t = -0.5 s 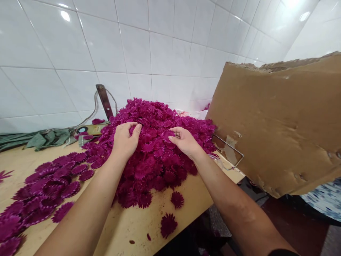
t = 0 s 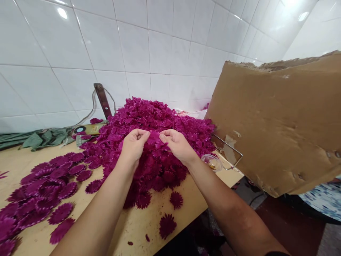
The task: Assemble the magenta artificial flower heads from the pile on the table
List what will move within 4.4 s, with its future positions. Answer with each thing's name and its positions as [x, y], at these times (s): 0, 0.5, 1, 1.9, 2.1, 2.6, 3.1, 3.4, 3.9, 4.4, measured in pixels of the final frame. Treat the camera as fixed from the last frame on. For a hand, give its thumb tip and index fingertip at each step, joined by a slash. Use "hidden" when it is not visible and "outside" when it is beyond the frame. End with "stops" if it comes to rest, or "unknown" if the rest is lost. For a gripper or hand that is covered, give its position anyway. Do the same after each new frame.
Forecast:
stack of magenta fabric petals: [156, 139] [170, 142] [166, 150] [173, 154] [166, 146] [158, 145] [177, 150] [171, 146] [152, 146] [150, 144]
left hand: [154, 133]/[149, 136] [140, 133]/[138, 125] [134, 128]/[135, 130] [122, 122]/[120, 124] [141, 135]/[141, 128] [154, 139]/[152, 140] [119, 121]/[114, 123] [157, 146]/[149, 138] [153, 138]/[152, 151] [156, 145]/[150, 147]
right hand: [155, 136]/[159, 136] [163, 142]/[166, 140] [160, 151]/[164, 149] [166, 153]/[168, 153] [165, 145]/[169, 150] [158, 145]/[169, 152] [170, 153]/[174, 158] [164, 143]/[167, 145] [153, 144]/[157, 141] [156, 140]/[155, 139]

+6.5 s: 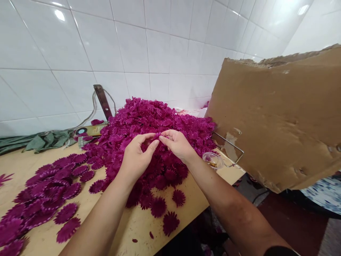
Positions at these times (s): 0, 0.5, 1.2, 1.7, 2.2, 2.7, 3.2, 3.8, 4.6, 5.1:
stack of magenta fabric petals: [156, 139] [156, 144] [160, 146] [170, 136] [153, 145] [155, 144] [166, 146] [155, 145] [143, 144] [150, 145]
left hand: [159, 141]/[157, 135] [149, 136]/[150, 138] [167, 148]/[165, 149] [137, 141]/[129, 140] [156, 150]/[147, 138] [161, 148]/[158, 145] [129, 135]/[123, 131] [141, 133]/[137, 138] [151, 141]/[147, 142] [152, 136]/[146, 151]
right hand: [158, 137]/[160, 138] [158, 140]/[158, 136] [158, 142]/[159, 136] [170, 133]/[169, 131] [147, 146]/[152, 149] [149, 136]/[161, 146] [160, 140]/[166, 146] [157, 140]/[164, 147] [165, 128]/[165, 127] [144, 144]/[150, 146]

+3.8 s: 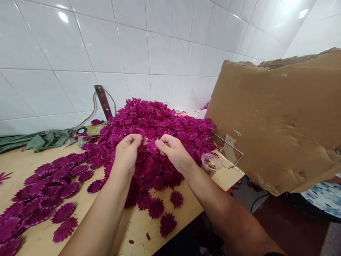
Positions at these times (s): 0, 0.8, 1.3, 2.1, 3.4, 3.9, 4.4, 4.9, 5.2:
stack of magenta fabric petals: [153, 146] [141, 144] [148, 145] hidden hidden hidden hidden hidden hidden
stack of magenta fabric petals: hidden hidden hidden hidden [213, 158] [208, 160] [164, 155] [137, 160] [132, 167]
left hand: [139, 134]/[136, 138] [149, 142]/[146, 143] [151, 136]/[145, 152] [88, 166]/[100, 159] unknown
right hand: [155, 141]/[163, 148] [165, 129]/[164, 128] [142, 145]/[148, 146] [136, 153]/[136, 156] [213, 159]/[212, 158] [210, 162]/[210, 164] [161, 150]/[165, 156] [137, 157]/[135, 159] [132, 166]/[130, 155]

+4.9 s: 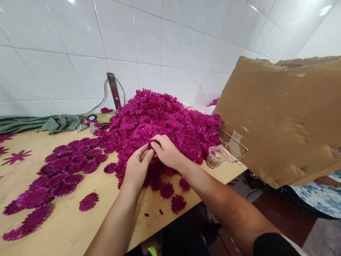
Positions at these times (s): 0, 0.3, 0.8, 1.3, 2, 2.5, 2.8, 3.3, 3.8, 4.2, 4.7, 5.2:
stack of magenta fabric petals: [151, 146] [148, 152] [144, 150] [140, 152] [140, 159] [144, 154] [142, 154] [141, 154] [141, 156] [145, 153] [144, 148] [147, 151]
left hand: [156, 149]/[153, 145] [148, 150]/[145, 156] [149, 151]/[144, 161] [140, 151]/[135, 163] [141, 161]/[139, 166] [144, 155]/[144, 161] [145, 152]/[144, 157] [142, 157]/[138, 163] [141, 156]/[139, 162] [142, 155]/[145, 165] [147, 147]/[146, 142] [144, 145]/[145, 147]
right hand: [151, 144]/[149, 146] [148, 151]/[147, 141] [146, 147]/[146, 152] [140, 146]/[140, 144] [165, 121]/[160, 115] [139, 153]/[134, 150] [138, 140]/[140, 150] [136, 152]/[142, 156] [152, 132]/[156, 136] [140, 151]/[139, 155] [144, 141]/[144, 151] [146, 147]/[144, 148]

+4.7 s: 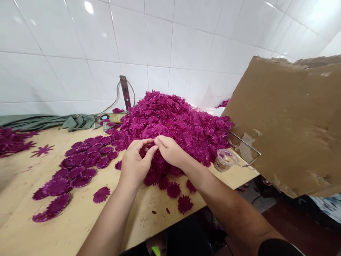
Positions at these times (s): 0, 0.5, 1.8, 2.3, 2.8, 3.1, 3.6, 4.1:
stack of magenta fabric petals: [153, 146] [156, 149] [159, 155] [161, 145] [171, 139] [162, 140] [163, 146] [165, 142]
left hand: [156, 146]/[155, 141] [153, 144]/[154, 146] [144, 128]/[140, 135] [159, 141]/[149, 149] [148, 142]/[140, 140] [153, 140]/[148, 130] [143, 131]/[140, 131] [164, 142]/[163, 135]
right hand: [153, 140]/[153, 149] [155, 146]/[153, 147] [153, 162]/[161, 166] [158, 146]/[158, 140] [166, 137]/[165, 138] [162, 135]/[167, 143] [159, 146]/[160, 148] [164, 137]/[169, 146]

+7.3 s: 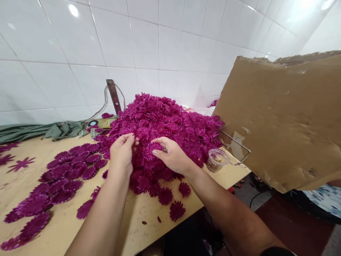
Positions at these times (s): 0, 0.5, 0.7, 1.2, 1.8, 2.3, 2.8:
stack of magenta fabric petals: [156, 150] [156, 146] [156, 146] [164, 146] [157, 151] [156, 145] [160, 149]
left hand: [136, 134]/[135, 135] [159, 148]/[158, 142] [159, 145]/[156, 145] [131, 143]/[127, 132] [139, 134]/[134, 139] [156, 145]/[156, 139] [133, 130]/[130, 135]
right hand: [153, 151]/[150, 143] [156, 142]/[164, 150] [153, 140]/[163, 149] [161, 144]/[160, 144] [152, 153]/[150, 152] [156, 140]/[164, 150] [154, 149]/[157, 152]

